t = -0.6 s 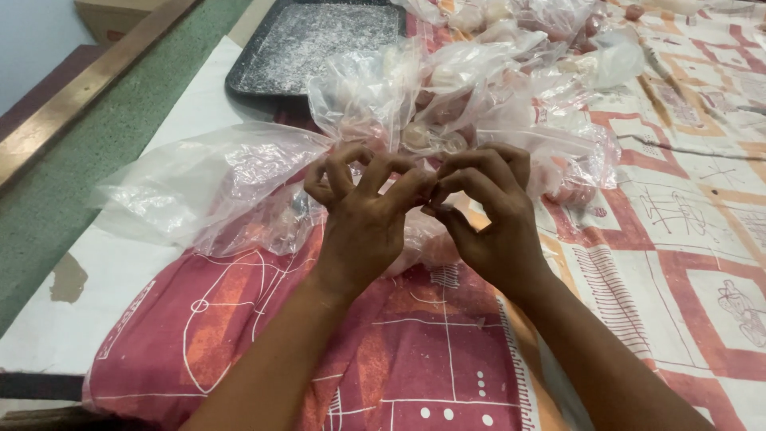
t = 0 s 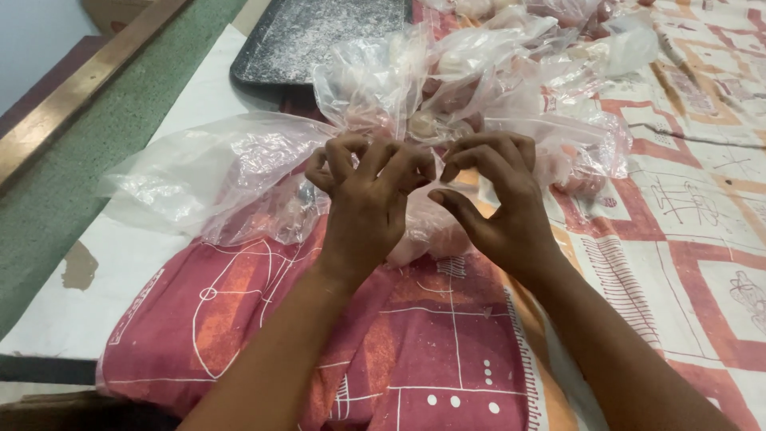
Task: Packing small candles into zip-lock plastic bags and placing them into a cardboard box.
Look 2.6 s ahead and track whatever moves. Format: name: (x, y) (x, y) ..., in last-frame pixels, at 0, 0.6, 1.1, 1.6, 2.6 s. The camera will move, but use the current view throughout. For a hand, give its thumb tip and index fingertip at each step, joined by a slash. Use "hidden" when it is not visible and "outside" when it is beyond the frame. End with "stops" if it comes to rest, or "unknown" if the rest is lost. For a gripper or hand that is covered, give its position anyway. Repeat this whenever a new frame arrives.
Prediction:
small zip-lock bag of pink candles: (429, 221) (432, 222) (436, 217) (436, 208) (437, 205)
left hand: (411, 177)/(428, 169) (431, 180)/(424, 164) (413, 174)/(414, 154) (405, 159)/(390, 145) (429, 180)/(400, 140)
right hand: (437, 194)/(455, 172) (443, 189)/(455, 170) (458, 184)/(466, 169) (474, 165)/(484, 156) (482, 158)/(491, 147)

